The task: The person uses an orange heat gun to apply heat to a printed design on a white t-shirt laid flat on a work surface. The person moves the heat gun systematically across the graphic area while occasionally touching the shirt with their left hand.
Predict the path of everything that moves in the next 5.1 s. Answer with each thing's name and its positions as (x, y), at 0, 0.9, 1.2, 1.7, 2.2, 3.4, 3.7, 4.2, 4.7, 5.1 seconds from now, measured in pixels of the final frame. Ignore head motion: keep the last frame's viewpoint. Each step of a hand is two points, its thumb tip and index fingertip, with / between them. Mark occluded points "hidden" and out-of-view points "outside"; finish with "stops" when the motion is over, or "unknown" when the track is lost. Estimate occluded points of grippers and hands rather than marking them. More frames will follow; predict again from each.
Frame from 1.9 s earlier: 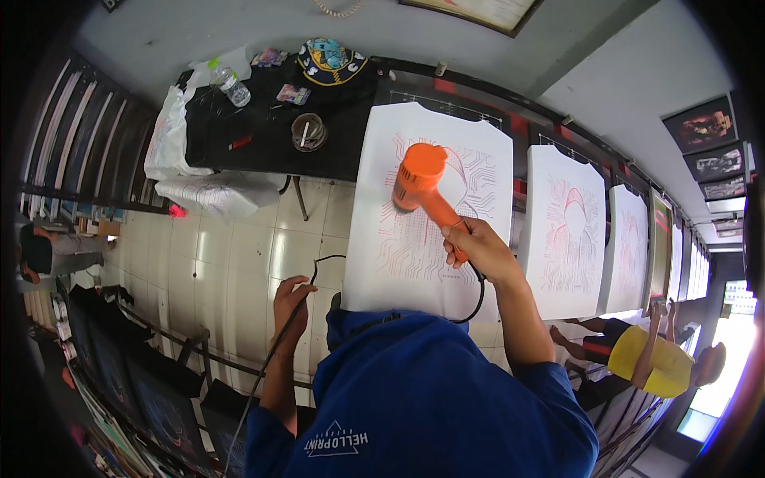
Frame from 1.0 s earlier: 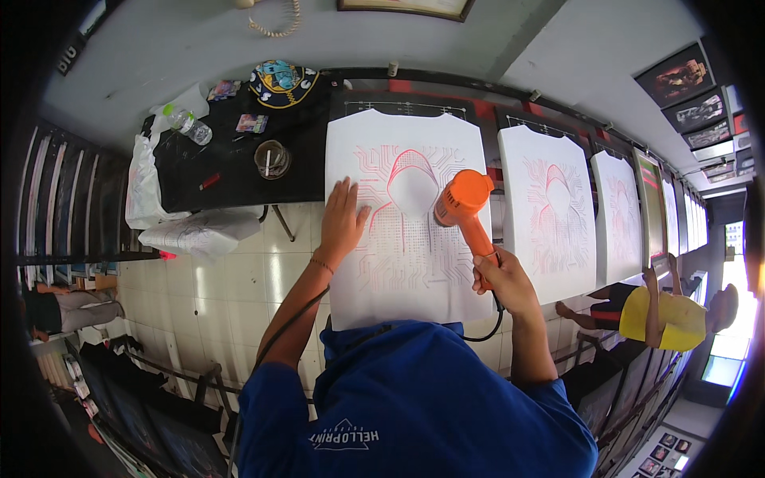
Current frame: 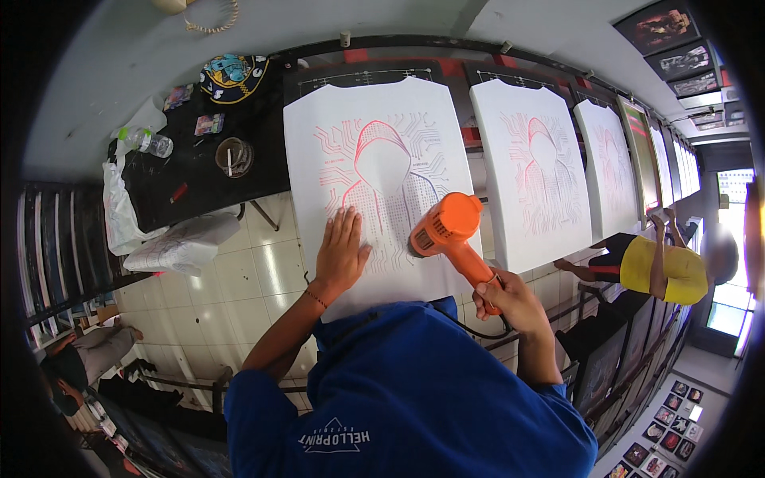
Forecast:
orange heat gun: (453, 237) (446, 121) (439, 91) (364, 93) (325, 100) (497, 181) (583, 174) (596, 103) (548, 96) (541, 95)
left hand: (367, 248)/(357, 216) (349, 166)/(336, 140) (338, 159)/(323, 135) (348, 197)/(332, 171) (372, 273)/(357, 244) (439, 291)/(422, 267) (508, 272)/(494, 252) (508, 264)/(494, 247) (472, 247)/(450, 234) (466, 235)/(442, 224)
right hand: (479, 282)/(472, 282) (460, 155)/(457, 169) (448, 119)/(446, 132) (382, 126)/(387, 140) (348, 137)/(354, 147) (519, 227)/(512, 225) (596, 213)/(583, 209) (611, 128)/(591, 132) (562, 119)/(560, 129) (558, 121)/(554, 131)

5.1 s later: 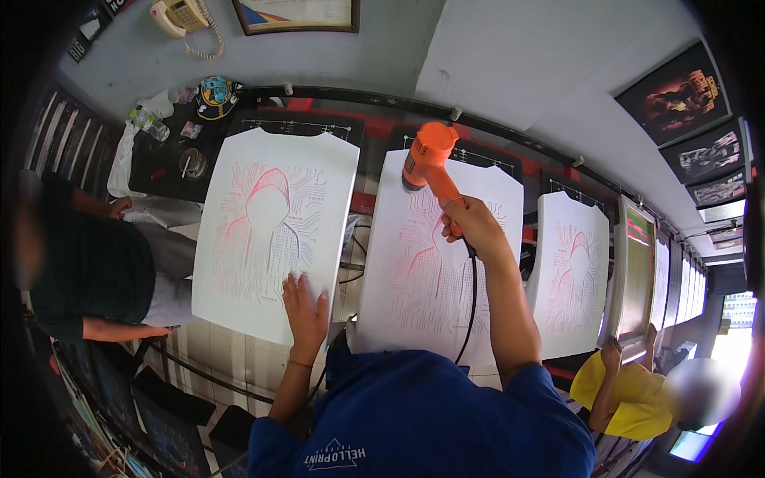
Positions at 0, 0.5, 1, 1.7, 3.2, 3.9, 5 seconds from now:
orange heat gun: (430, 166) (439, 177) (443, 194) (450, 182) (466, 207) (427, 211) (469, 214)
left hand: (323, 298)/(302, 278) (353, 300)/(334, 275) (362, 300)/(345, 275) (361, 299)/(346, 276) unknown
right hand: (443, 201)/(444, 213) (451, 216)/(453, 226) (461, 233)/(464, 239) (464, 217)/(465, 226) (477, 251)/(476, 257) (447, 252)/(449, 257) (486, 255)/(484, 262)

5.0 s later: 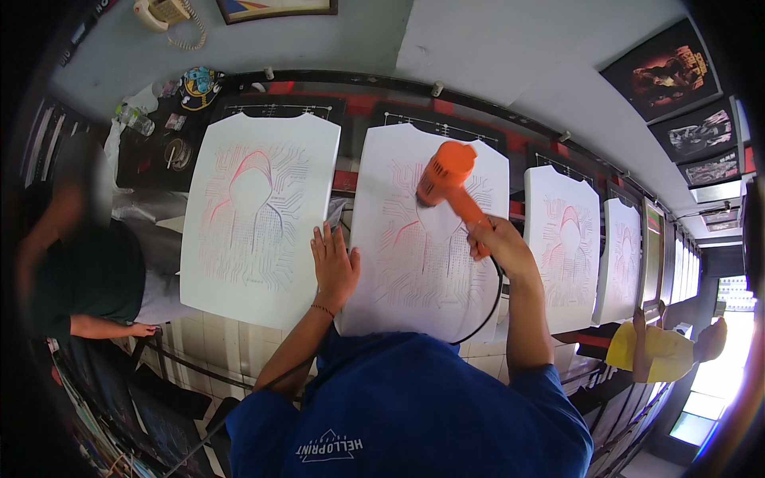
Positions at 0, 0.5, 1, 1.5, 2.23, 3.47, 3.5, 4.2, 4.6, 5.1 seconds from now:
orange heat gun: (451, 184) (487, 158) (496, 168) (471, 159) (471, 163) (507, 202) (509, 202) (510, 169) (483, 169) (497, 207)
left hand: (355, 250)/(337, 229) (358, 258)/(343, 242) (352, 269)/(335, 248) (350, 274)/(332, 259) (350, 275)/(335, 260) unknown
right hand: (469, 224)/(469, 233) (492, 190)/(491, 201) (500, 200)/(496, 209) (478, 194)/(475, 205) (480, 200)/(479, 208) (516, 239)/(513, 245) (517, 240)/(514, 246) (509, 202)/(506, 211) (494, 205)/(490, 214) (510, 245)/(507, 252)

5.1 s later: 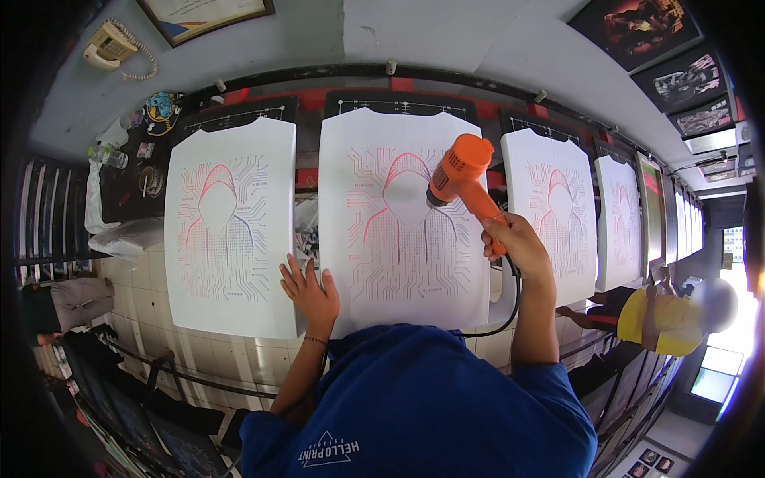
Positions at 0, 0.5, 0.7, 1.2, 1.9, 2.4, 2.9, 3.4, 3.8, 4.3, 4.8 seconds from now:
orange heat gun: (464, 180) (471, 202) (477, 201) (449, 201) (383, 178) (363, 184) (408, 196) (408, 204) (372, 200) (371, 218) (408, 200)
right hand: (484, 222)/(483, 229) (489, 248)/(487, 251) (486, 249)/(484, 253) (475, 243)/(474, 250) (406, 215)/(410, 225) (385, 226)/(391, 234) (425, 241)/(428, 247) (431, 243)/(435, 251) (391, 248)/(395, 253) (400, 260)/(405, 264) (424, 247)/(426, 253)

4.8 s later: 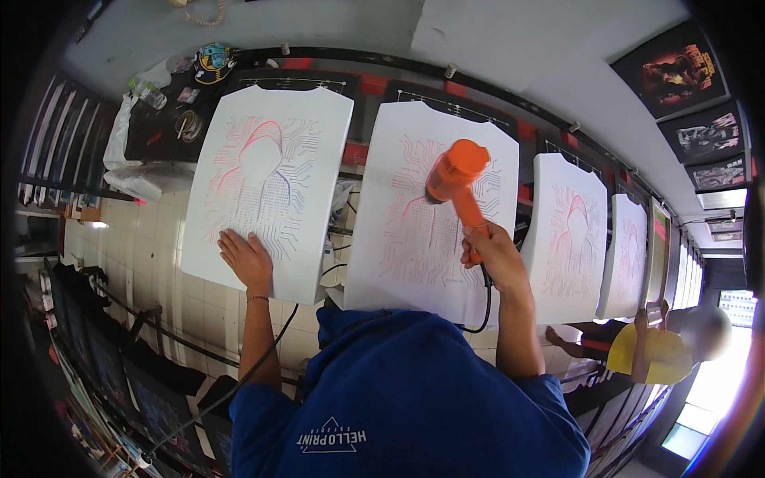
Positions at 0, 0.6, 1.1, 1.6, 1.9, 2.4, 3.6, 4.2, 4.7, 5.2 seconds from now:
orange heat gun: (459, 185) (443, 198) (466, 210) (465, 219) (463, 214) (459, 238) (409, 226) (396, 271) (419, 263) (433, 259)
right hand: (466, 229)/(465, 237) (456, 243)/(454, 250) (474, 254)/(472, 259) (478, 262)/(476, 268) (478, 254)/(476, 262) (484, 275)/(483, 280) (434, 267)/(435, 270) (431, 310)/(433, 310) (448, 308)/(451, 309) (457, 304)/(458, 304)

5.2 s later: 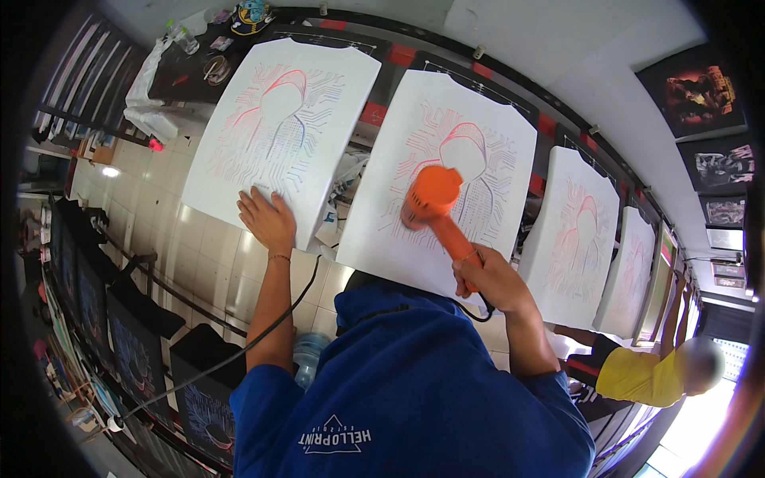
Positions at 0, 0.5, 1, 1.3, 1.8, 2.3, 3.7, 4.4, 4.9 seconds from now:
orange heat gun: (436, 212) (455, 218) (461, 156) (466, 191) (488, 193) (503, 192) (540, 157) (538, 170) (524, 210)
left hand: (274, 195)/(252, 188) (274, 196)/(249, 189) (344, 218)/(321, 194) (385, 224)/(375, 191) (407, 169)/(399, 139) (417, 197)/(412, 165) (419, 166)/(412, 137) (428, 181)/(425, 152) (409, 226)/(404, 194)
right hand: (455, 262)/(456, 266) (475, 267)/(474, 269) (466, 204)/(462, 211) (483, 237)/(480, 244) (497, 239)/(492, 246) (512, 237)/(508, 247) (541, 195)/(535, 205) (535, 211)/(531, 219) (533, 252)/(528, 256)

